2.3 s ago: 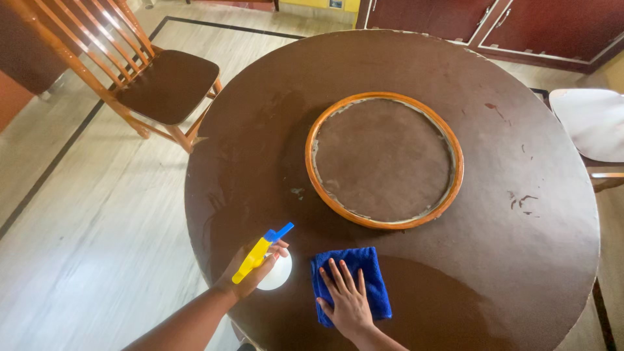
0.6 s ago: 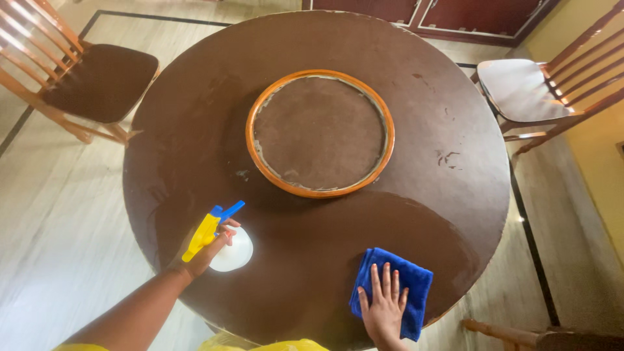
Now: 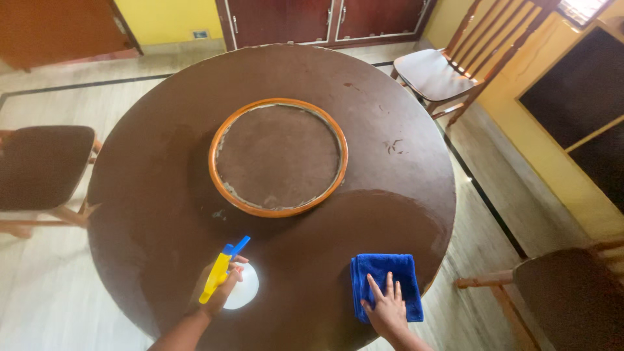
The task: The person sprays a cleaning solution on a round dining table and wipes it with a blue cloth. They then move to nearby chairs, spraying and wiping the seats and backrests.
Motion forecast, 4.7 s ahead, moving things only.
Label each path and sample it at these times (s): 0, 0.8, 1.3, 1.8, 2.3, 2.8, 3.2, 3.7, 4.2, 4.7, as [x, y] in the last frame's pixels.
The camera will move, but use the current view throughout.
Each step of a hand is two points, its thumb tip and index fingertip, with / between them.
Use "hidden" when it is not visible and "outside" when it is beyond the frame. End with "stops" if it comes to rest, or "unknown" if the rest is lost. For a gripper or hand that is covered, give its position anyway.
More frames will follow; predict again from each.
white spray bottle with yellow and blue nozzle: [230, 280] [272, 276] [288, 278] [299, 288] [303, 287] [302, 294] [310, 294] [315, 293] [333, 297] [340, 294]
folded blue cloth: [386, 288] [400, 280] [420, 246] [430, 215] [426, 221] [421, 246] [429, 224] [425, 171] [418, 161] [427, 191]
left hand: [239, 270]/[240, 276] [281, 271]/[286, 262] [296, 273]/[296, 265] [300, 279]/[300, 270] [306, 279]/[307, 270] [309, 285]/[308, 276] [316, 282]/[314, 275] [307, 283]/[303, 276] [326, 291]/[321, 281] [339, 286]/[333, 277]
right hand: [363, 303]/[370, 275] [371, 281]/[391, 262] [394, 246]/[408, 230] [414, 222]/[413, 205] [410, 241]/[410, 215] [408, 263]/[409, 237] [413, 237]/[415, 214] [415, 187]/[410, 165] [410, 179]/[405, 156] [421, 213]/[413, 187]

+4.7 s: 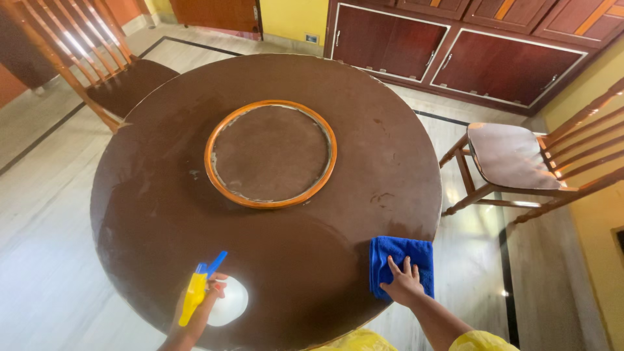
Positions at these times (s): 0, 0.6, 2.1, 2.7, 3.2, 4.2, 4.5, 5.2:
white spray bottle with yellow and blue nozzle: [215, 297] [232, 289] [265, 275] [268, 269] [280, 276] [371, 271] [380, 262] [355, 282]
folded blue cloth: [402, 268] [395, 274] [388, 214] [373, 243] [410, 205] [414, 180] stops
left hand: [217, 290]/[222, 280] [235, 279]/[242, 272] [265, 263]/[268, 260] [269, 257]/[270, 254] [275, 264]/[277, 262] [360, 260]/[346, 240] [383, 229]/[373, 225] [368, 235]/[355, 236]
right hand: [381, 287]/[390, 256] [370, 285]/[386, 259] [376, 236]/[372, 209] [374, 271]/[359, 243] [404, 227]/[396, 202] [407, 200]/[399, 176] stops

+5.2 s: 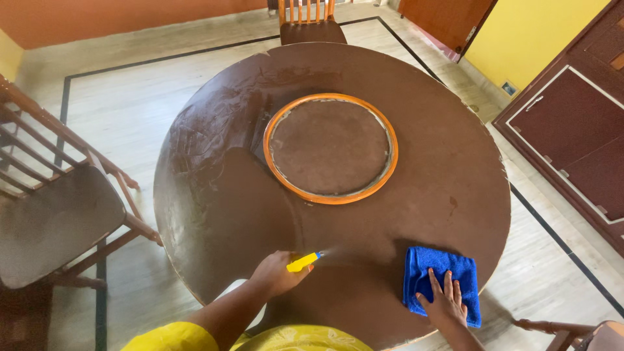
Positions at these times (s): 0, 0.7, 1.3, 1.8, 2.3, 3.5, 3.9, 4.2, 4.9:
white spray bottle with yellow and blue nozzle: [263, 289] [243, 255] [220, 243] [222, 234] [222, 230] [220, 237] [228, 247] [249, 251] [257, 256]
folded blue cloth: [441, 285] [442, 287] [438, 282] [341, 253] [300, 240] [450, 277] [401, 310] [431, 301] [412, 311]
left hand: [311, 268]/[307, 260] [258, 227]/[262, 214] [221, 227]/[224, 210] [226, 224]/[231, 207] [227, 218]/[232, 206] [220, 224]/[226, 208] [227, 231]/[234, 232] [249, 236]/[257, 229] [263, 244]/[270, 227]
right hand: [416, 295]/[431, 269] [417, 297]/[432, 270] [413, 282]/[425, 259] [315, 268]/[320, 241] [276, 254]/[274, 232] [424, 265]/[437, 248] [372, 320]/[374, 292] [404, 301]/[411, 276] [377, 307]/[394, 285]

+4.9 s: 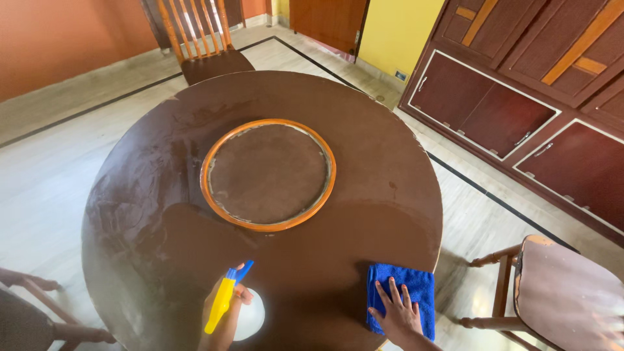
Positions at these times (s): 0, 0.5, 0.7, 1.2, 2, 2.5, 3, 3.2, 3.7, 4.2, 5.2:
white spray bottle with yellow and blue nozzle: [237, 309] [261, 313] [287, 307] [335, 301] [335, 304] [336, 284] [347, 266] [355, 272] [370, 291] [378, 297] [371, 264]
folded blue cloth: [401, 300] [414, 283] [420, 270] [428, 240] [425, 248] [422, 246] [414, 199] [403, 185] [390, 198] [411, 226] [416, 168]
left hand: [240, 294]/[242, 272] [263, 292]/[262, 273] [289, 289]/[288, 268] [335, 286]/[331, 262] [337, 286]/[337, 264] [341, 265]/[337, 247] [342, 255]/[331, 233] [346, 262]/[334, 243] [363, 274]/[344, 261] [376, 278]/[358, 259] [362, 251]/[344, 239]
right hand: [370, 309]/[378, 281] [387, 288]/[397, 262] [394, 279]/[401, 252] [408, 253]/[407, 225] [405, 270]/[400, 239] [403, 266]/[400, 234] [402, 219]/[393, 194] [393, 205]/[381, 181] [383, 222]/[367, 201] [410, 255]/[388, 233] [407, 186]/[396, 166]

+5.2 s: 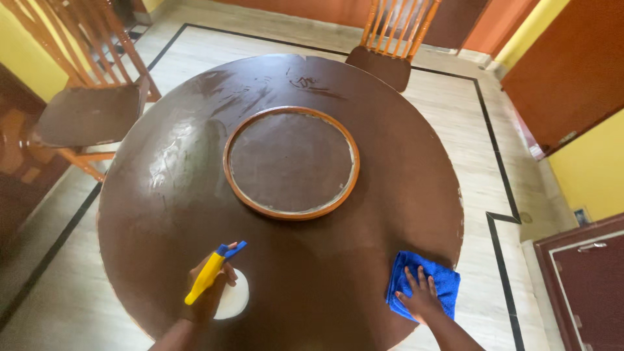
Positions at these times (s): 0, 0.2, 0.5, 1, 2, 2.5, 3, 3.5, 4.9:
white spray bottle with yellow and blue nozzle: [221, 286] [225, 289] [226, 305] [231, 304] [237, 281] [235, 288] [234, 301] [234, 291] [343, 248]
folded blue cloth: [423, 289] [432, 261] [436, 239] [384, 245] [363, 218] [439, 218] [424, 274] [395, 300] [434, 194]
left hand: [227, 269]/[231, 246] [228, 270]/[229, 248] [224, 288]/[225, 262] [228, 286]/[231, 266] [234, 264]/[236, 242] [228, 269]/[230, 250] [230, 278]/[228, 258] [241, 266]/[238, 243] [345, 230]/[334, 214]
right hand: [395, 293]/[407, 265] [404, 269]/[412, 241] [410, 247]/[416, 222] [363, 262]/[359, 235] [347, 235]/[341, 210] [416, 223]/[422, 202] [397, 286]/[401, 259] [371, 311]/[374, 283] [417, 203]/[416, 183]

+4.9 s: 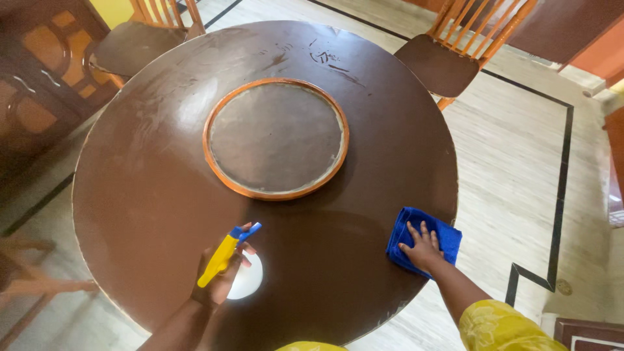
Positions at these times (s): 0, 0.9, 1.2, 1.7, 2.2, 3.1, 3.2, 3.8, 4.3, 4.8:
white spray bottle with yellow and blue nozzle: [234, 267] [230, 307] [234, 301] [264, 281] [281, 267] [254, 270] [244, 275] [243, 285] [275, 268] [254, 266]
folded blue cloth: [423, 243] [391, 317] [396, 312] [415, 274] [427, 248] [421, 243] [420, 244] [367, 273] [374, 242] [393, 194]
left hand: [242, 249]/[247, 228] [241, 284]/[246, 264] [243, 282]/[250, 256] [285, 275]/[303, 244] [324, 249]/[323, 225] [260, 235]/[256, 229] [244, 249]/[241, 239] [243, 266]/[239, 244] [274, 247]/[269, 222] [251, 258]/[240, 235]
right hand: [398, 246]/[409, 223] [364, 329]/[372, 295] [373, 321]/[379, 290] [395, 285]/[398, 257] [409, 261]/[407, 234] [404, 257]/[402, 230] [402, 258]/[400, 230] [352, 303]/[339, 272] [359, 265]/[349, 239] [378, 206]/[375, 185]

